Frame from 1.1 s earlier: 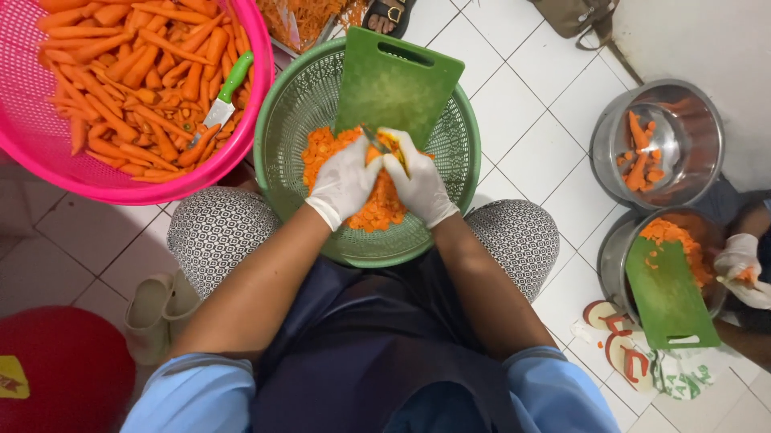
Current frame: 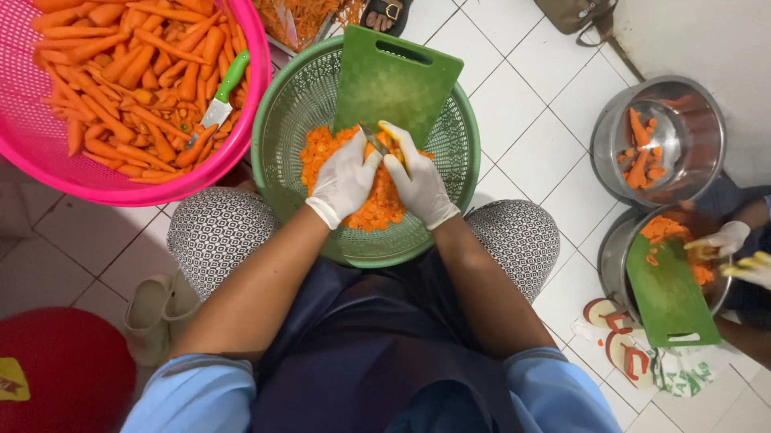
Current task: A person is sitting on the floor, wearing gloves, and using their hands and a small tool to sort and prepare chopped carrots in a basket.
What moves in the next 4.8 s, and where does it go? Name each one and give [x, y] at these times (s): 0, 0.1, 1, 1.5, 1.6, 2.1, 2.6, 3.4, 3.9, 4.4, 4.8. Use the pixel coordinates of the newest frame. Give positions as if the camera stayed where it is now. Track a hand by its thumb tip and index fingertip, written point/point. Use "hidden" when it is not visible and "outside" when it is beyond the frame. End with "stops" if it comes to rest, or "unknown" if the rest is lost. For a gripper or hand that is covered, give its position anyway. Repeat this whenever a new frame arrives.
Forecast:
small knife with yellow handle: [379, 146] [378, 144] [377, 149] [376, 150] [376, 149] [389, 142] [381, 145] [389, 133] [381, 144] [386, 135] [380, 145]
left hand: [379, 152]/[374, 146] [381, 158]/[376, 148] [375, 155]/[369, 156] [374, 157]/[367, 150] [376, 159]/[368, 151] [384, 153]/[374, 138] [379, 147]/[376, 144] [385, 151]/[374, 140] [381, 145]/[378, 151] [389, 166]/[384, 152] [379, 150]/[375, 145]
right hand: [387, 160]/[380, 124] [387, 156]/[380, 130] [383, 162]/[377, 125] [384, 165]/[378, 130] [382, 162]/[379, 131] [395, 145]/[387, 131] [389, 155]/[382, 116] [397, 148]/[389, 130] [389, 159]/[385, 119] [391, 151]/[388, 138] [387, 160]/[382, 121]

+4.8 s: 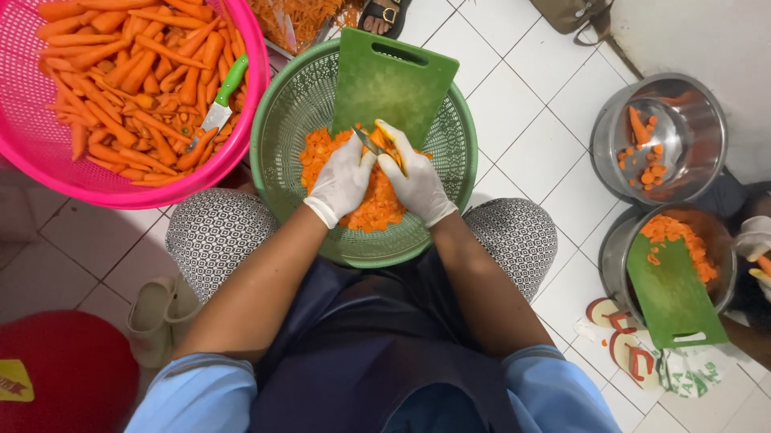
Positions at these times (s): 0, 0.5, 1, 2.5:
left hand: [375, 153]/[372, 148] [384, 167]/[379, 153] [378, 154]/[373, 149] [372, 160]/[373, 146]
right hand: [384, 163]/[378, 124] [379, 155]/[381, 147] [384, 161]/[378, 122] [382, 161]/[383, 132]

